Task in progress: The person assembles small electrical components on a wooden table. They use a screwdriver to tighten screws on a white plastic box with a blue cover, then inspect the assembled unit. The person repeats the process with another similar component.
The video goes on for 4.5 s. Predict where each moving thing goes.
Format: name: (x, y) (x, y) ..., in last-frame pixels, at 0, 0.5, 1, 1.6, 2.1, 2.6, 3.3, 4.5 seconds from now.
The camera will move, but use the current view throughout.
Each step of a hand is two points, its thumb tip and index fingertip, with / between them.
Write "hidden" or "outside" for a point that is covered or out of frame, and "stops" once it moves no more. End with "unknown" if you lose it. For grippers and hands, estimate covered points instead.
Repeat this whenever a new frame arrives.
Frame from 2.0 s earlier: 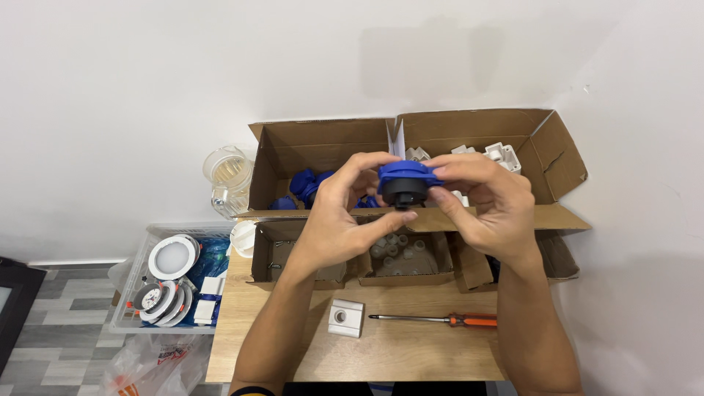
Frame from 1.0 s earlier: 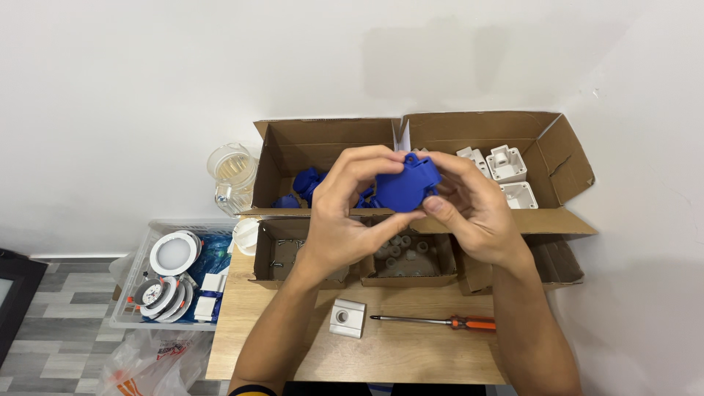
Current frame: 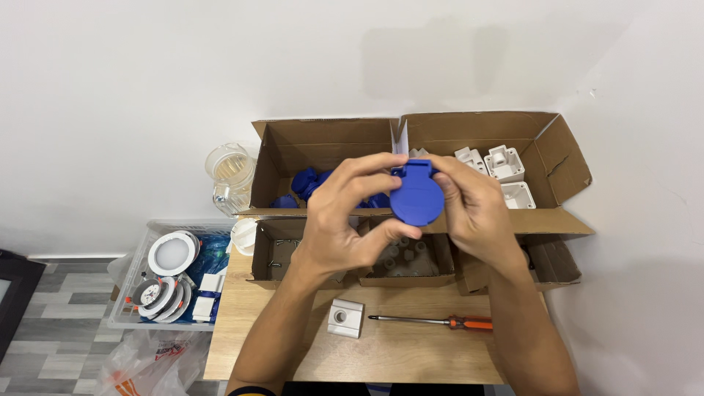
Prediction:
blue flip-lid socket cover: (416, 194) (377, 200) (391, 193) (394, 189) (398, 183) (397, 183) (404, 186) (317, 174)
left hand: (423, 233)/(404, 184) (358, 161)/(367, 173) (404, 218)/(390, 172) (400, 222)/(391, 172) (399, 208)/(398, 164) (403, 204)/(401, 158) (392, 201)/(409, 167) (327, 184)/(314, 156)
right hand: (438, 170)/(411, 157) (399, 196)/(377, 189) (414, 178)/(389, 183) (423, 185)/(403, 158) (421, 192)/(414, 151) (418, 186)/(403, 144) (400, 222)/(408, 153) (369, 293)/(352, 268)

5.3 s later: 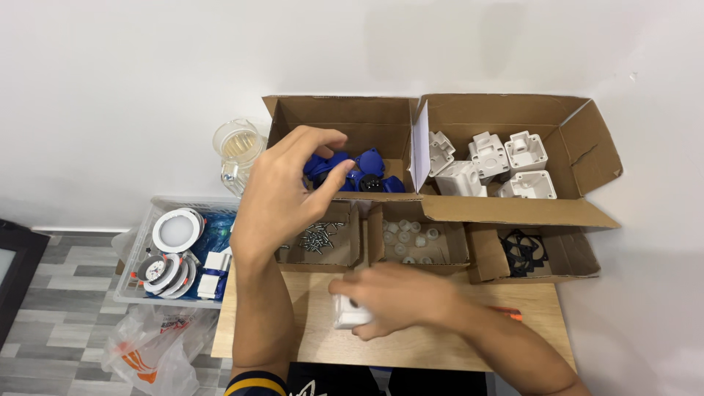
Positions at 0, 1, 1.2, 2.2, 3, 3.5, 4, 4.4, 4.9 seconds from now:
white plastic housing box: (351, 310) (418, 179) (421, 182) (431, 187) (427, 191) (432, 194) (436, 196) (429, 186) (425, 186)
left hand: (348, 163)/(344, 141) (399, 211)/(406, 141) (389, 206)/(404, 168) (413, 225)/(428, 170) (413, 213)/(418, 148) (383, 215)/(421, 207) (423, 230)/(422, 154) (421, 226)/(409, 141) (409, 216)/(414, 155)
right hand: (361, 331)/(343, 299) (411, 227)/(446, 156) (437, 212)/(456, 137) (424, 243)/(456, 144) (430, 215)/(448, 172) (437, 218)/(449, 144) (431, 218)/(457, 175) (439, 243)/(452, 176) (438, 217)/(455, 154)

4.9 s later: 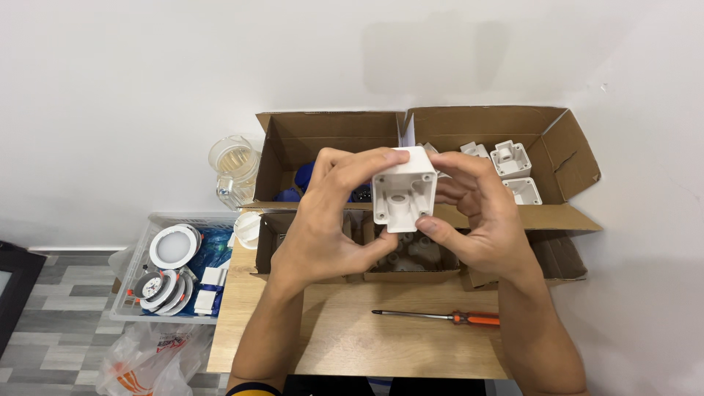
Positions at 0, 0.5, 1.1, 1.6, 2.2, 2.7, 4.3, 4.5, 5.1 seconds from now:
white plastic housing box: (404, 190) (401, 187) (405, 193) (407, 185) (403, 191) (459, 154) hidden hidden hidden
white socket box with blue cover: hidden hidden hidden hidden hidden hidden (207, 243) (207, 243) (227, 247)
left hand: (393, 220)/(392, 162) (408, 233)/(384, 146) (405, 233)/(383, 177) (408, 232)/(393, 153) (388, 209)/(404, 191) (394, 194)/(402, 182) unknown
right hand: (421, 221)/(434, 161) (419, 222)/(444, 162) (405, 239)/(429, 145) (414, 204)/(431, 169) (399, 224)/(410, 144) (461, 177)/(452, 137) (284, 384)/(260, 336) (283, 388)/(260, 347) outside/(249, 378)

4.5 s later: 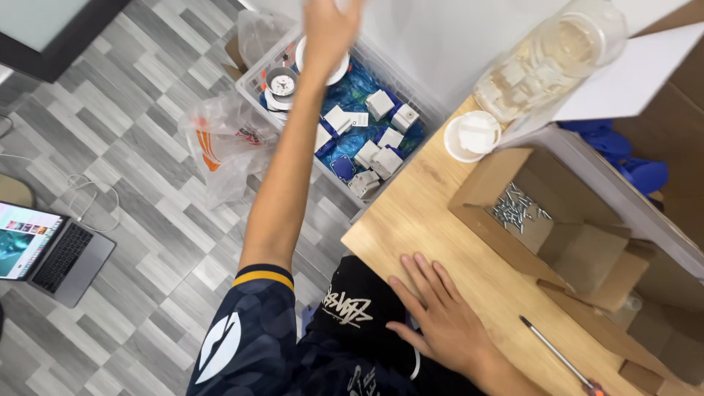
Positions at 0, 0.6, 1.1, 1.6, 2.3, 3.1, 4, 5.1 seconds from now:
white socket box with blue cover: (381, 105) (363, 101) (362, 93) (441, 261) outside outside outside outside
right hand: (385, 325)/(390, 277) (365, 343)/(364, 300) (377, 346)/(374, 303) outside/(436, 364) outside outside outside outside

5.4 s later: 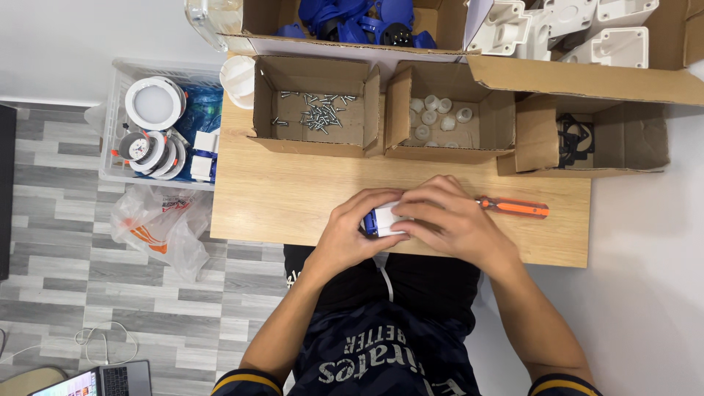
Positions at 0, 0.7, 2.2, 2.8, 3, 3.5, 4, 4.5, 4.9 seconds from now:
white socket box with blue cover: (384, 221) (387, 220) (389, 219) (380, 225) (354, 210) (348, 207) (374, 199) stops
small white threaded cap: hidden (401, 213) (422, 198) hidden hidden hidden hidden hidden hidden
orange-handled screwdriver: (480, 202) (480, 202) (480, 202) (480, 202) (475, 205) (491, 215) (490, 231) (483, 228) (481, 231)
left hand: (407, 234)/(402, 195) (404, 234)/(400, 194) (406, 237)/(403, 196) (379, 242)/(407, 219) (366, 232)/(376, 196) (369, 237)/(359, 186) (397, 219)/(379, 177) stops
right hand: (398, 223)/(392, 214) (395, 231)/(390, 207) (424, 209)/(421, 187) (497, 194)/(516, 182) (498, 223)/(515, 206) (519, 234)/(535, 222) (540, 240)/(545, 233) (534, 234)/(536, 229) (533, 226)/(524, 242)

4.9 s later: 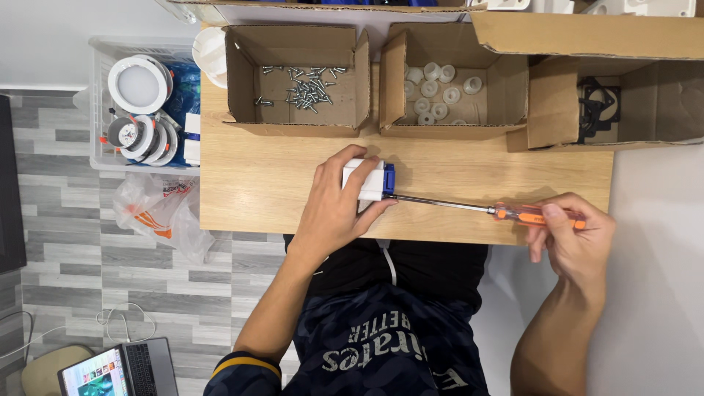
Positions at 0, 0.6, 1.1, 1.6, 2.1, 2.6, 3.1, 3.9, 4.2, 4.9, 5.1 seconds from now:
right hand: (548, 204)/(537, 220) (522, 219)/(534, 209) (534, 208)/(533, 198) (533, 213)/(529, 187) (530, 219)/(547, 203) (538, 208)/(539, 195) (542, 210)/(523, 203) (538, 207)/(530, 201) (531, 223)/(546, 213) (531, 224)/(540, 211) (526, 229)/(544, 197)

